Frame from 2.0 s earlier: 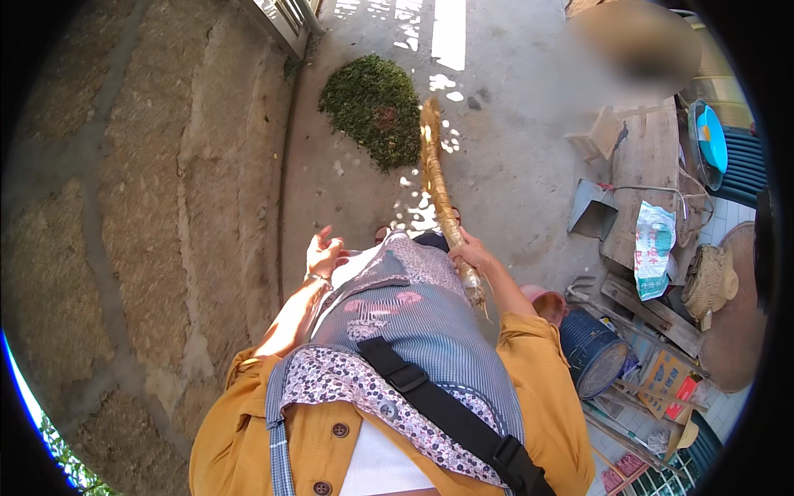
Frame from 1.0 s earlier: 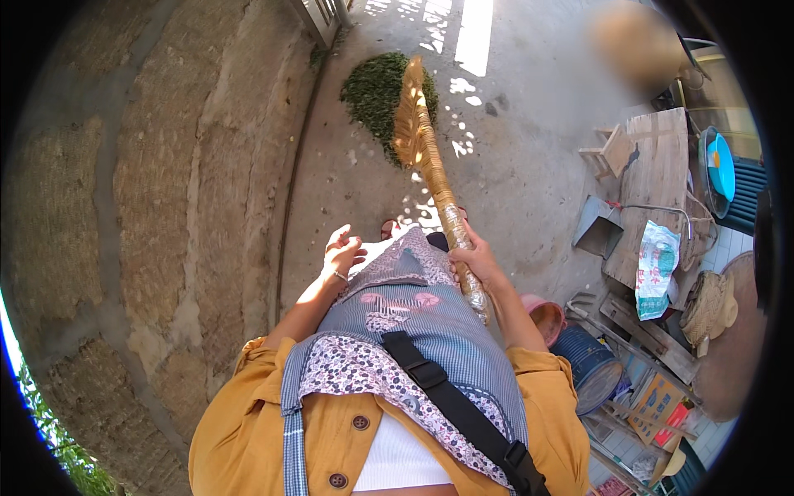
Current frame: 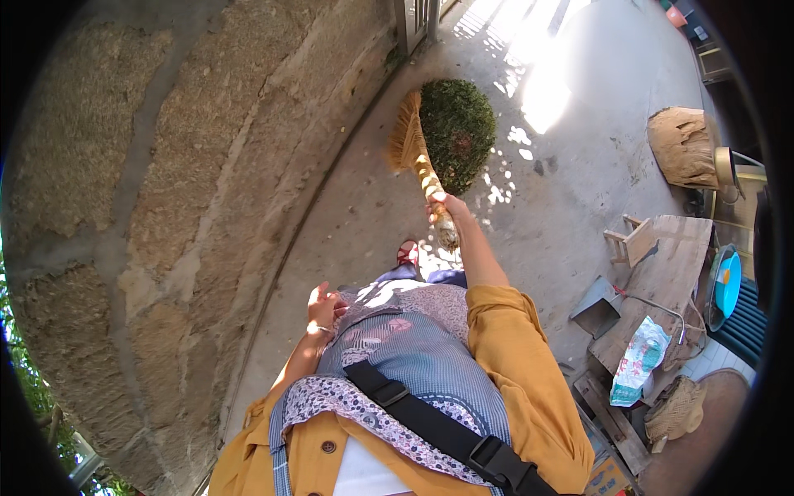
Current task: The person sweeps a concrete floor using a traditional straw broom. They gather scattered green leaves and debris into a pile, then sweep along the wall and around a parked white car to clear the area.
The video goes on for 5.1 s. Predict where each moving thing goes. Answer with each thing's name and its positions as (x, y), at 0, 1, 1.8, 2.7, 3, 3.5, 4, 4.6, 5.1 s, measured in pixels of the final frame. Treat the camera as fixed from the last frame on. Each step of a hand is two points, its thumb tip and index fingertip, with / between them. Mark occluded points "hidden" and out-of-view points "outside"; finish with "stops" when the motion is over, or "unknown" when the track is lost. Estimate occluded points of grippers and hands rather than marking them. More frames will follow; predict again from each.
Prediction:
straw broom: (423, 167) (465, 218) (494, 246) (483, 231) (486, 224) (503, 216) (484, 222) (413, 208) (342, 149)
left hand: (337, 293)/(326, 283) (378, 271)/(370, 256) (460, 242)/(464, 213) (484, 229)/(488, 202) (470, 223)/(453, 201) (489, 226)/(475, 226) (488, 226)/(495, 233) (445, 229)/(416, 203) (401, 230)/(387, 178)
right hand: (432, 196)/(431, 196) (485, 298)/(487, 271) (486, 336)/(495, 305) (488, 327)/(490, 298) (490, 332)/(493, 300) (491, 340)/(513, 303) (493, 342)/(504, 305) (460, 261)/(451, 263) (374, 156)/(368, 161)

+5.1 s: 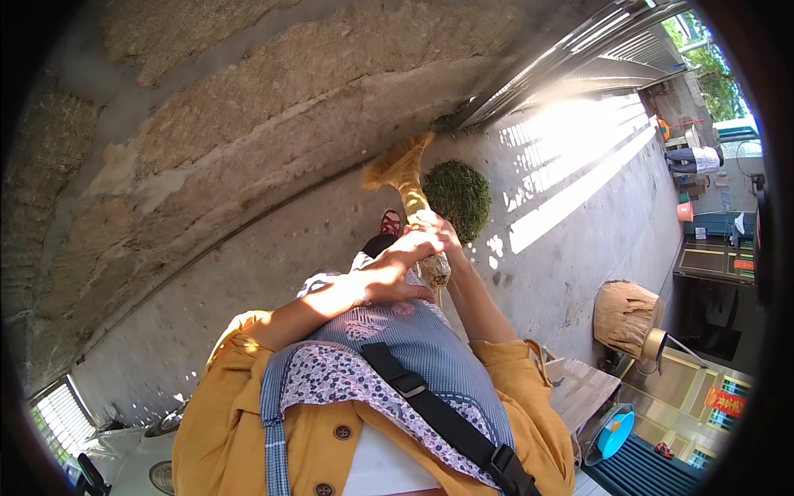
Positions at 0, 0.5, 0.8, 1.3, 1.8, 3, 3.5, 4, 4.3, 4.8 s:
straw broom: (413, 198) (442, 119) (450, 98) (451, 90) (449, 86) (459, 82) (466, 69) (465, 68) (451, 71) (454, 71)
left hand: (428, 292)/(446, 250) (472, 168)/(482, 142) (489, 141)/(494, 118) (475, 120)/(479, 97) (455, 101)/(457, 85) (475, 91)/(476, 78) (482, 96)/(485, 83) (476, 97)/(480, 81) (460, 97)/(462, 83) (465, 98)/(466, 85)
right hand: (425, 217)/(418, 218) (449, 139)/(447, 143) (460, 116)/(449, 121) (445, 110)/(439, 117) (446, 95)/(443, 95) (455, 99)/(450, 99) (514, 61)/(534, 78) (522, 61)/(527, 77) (522, 64)/(536, 68) (505, 70)/(509, 71)

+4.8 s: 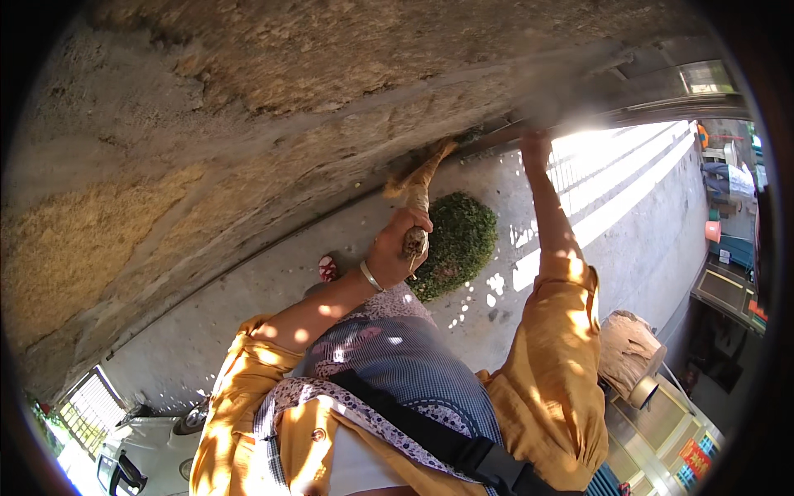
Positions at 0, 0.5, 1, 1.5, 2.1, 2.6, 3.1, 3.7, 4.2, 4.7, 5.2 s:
straw broom: (418, 196) (438, 183) (453, 175) (445, 192) (436, 204) (437, 204) (467, 244) (514, 257) (516, 262) (506, 274) (468, 273)
left hand: (427, 243)/(428, 229) (438, 226)/(444, 213) (468, 222)/(475, 205) (464, 247)/(471, 234) (462, 277)/(470, 261) (452, 261)/(459, 248) (483, 332)/(508, 283) (373, 277)/(375, 260) (356, 278)/(357, 262) (352, 272)/(353, 255) (351, 274)/(353, 257)
right hand: (522, 126)/(528, 125) (422, 192)/(433, 174) (437, 189)/(443, 171) (430, 220)/(435, 196) (425, 231)/(427, 210) (424, 225)/(430, 204) (482, 248)/(464, 252) (503, 284)/(511, 269) (504, 301)/(517, 281) (497, 316)/(509, 297) (460, 302)/(472, 283)

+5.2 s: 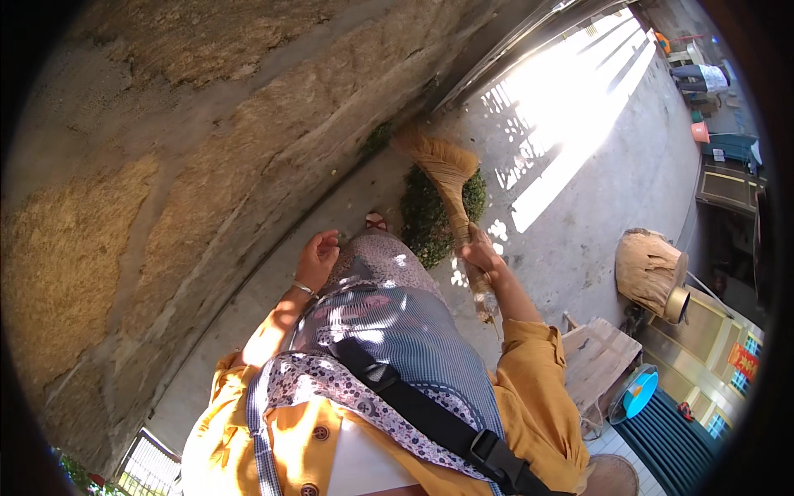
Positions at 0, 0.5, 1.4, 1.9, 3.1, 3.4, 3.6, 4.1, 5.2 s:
straw broom: (458, 218) (448, 212) (399, 223) (399, 219) (411, 245) (381, 288) (392, 278) (375, 316) (342, 294)
left hand: (337, 249)/(335, 233) (322, 267)/(320, 251) (296, 297)/(290, 283) (287, 309)/(282, 297) (314, 355)/(310, 346) (310, 363)/(303, 354) (311, 368)/(305, 358) (291, 396)/(284, 387) (296, 379)/(292, 371)
right hand: (460, 250)/(465, 227) (448, 253)/(460, 228) (409, 250)/(410, 242) (402, 248)/(407, 233) (418, 272)/(424, 262) (414, 310)/(408, 300) (424, 317)/(428, 307) (389, 346)/(392, 346) (345, 308)/(347, 306)

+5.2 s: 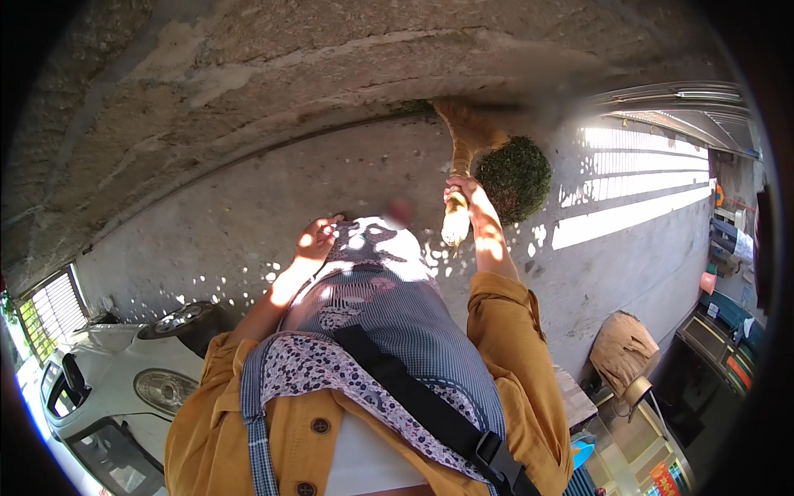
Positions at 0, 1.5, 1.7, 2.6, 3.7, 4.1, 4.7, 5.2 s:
straw broom: (460, 164) (488, 166) (448, 191) (465, 159) (362, 173) (513, 153) (378, 200) (484, 159)
left hand: (333, 236)/(334, 223) (330, 262)/(331, 247) (330, 259)/(331, 245) (329, 251)/(328, 239) (318, 256)/(314, 241) (322, 264)/(319, 250) (318, 260)/(314, 245) (319, 277)/(312, 262)
right hand: (455, 178)/(453, 181) (474, 183)/(475, 183) (464, 232)/(462, 224) (495, 195)/(496, 176) (443, 224)/(433, 190) (540, 201)/(538, 182) (468, 241)/(452, 219) (501, 189)/(501, 176)

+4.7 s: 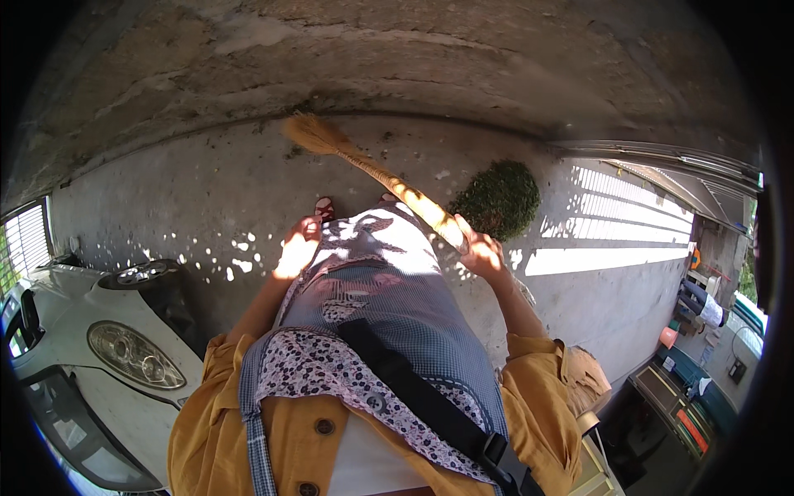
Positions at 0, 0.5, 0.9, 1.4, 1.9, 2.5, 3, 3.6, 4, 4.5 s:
straw broom: (395, 186) (493, 175) (415, 172) (438, 172) (370, 179) (399, 201) (463, 214) (425, 214) (383, 220) (406, 216)
left hand: (315, 233)/(315, 217) (313, 250)/(308, 234) (312, 235)/(310, 219) (304, 249)/(304, 238) (303, 238)/(299, 223) (292, 228)/(292, 215) (291, 252)/(293, 242) (293, 257)/(293, 244) (280, 289)/(277, 277) (286, 291)/(283, 279)
right hand: (470, 244)/(463, 220) (503, 206)/(506, 194) (477, 236)/(470, 203) (461, 216)/(465, 194) (439, 238)/(430, 202) (439, 283)/(446, 256) (453, 261)/(471, 244) (426, 289)/(431, 282) (386, 265)/(387, 252) (410, 265)/(417, 250)

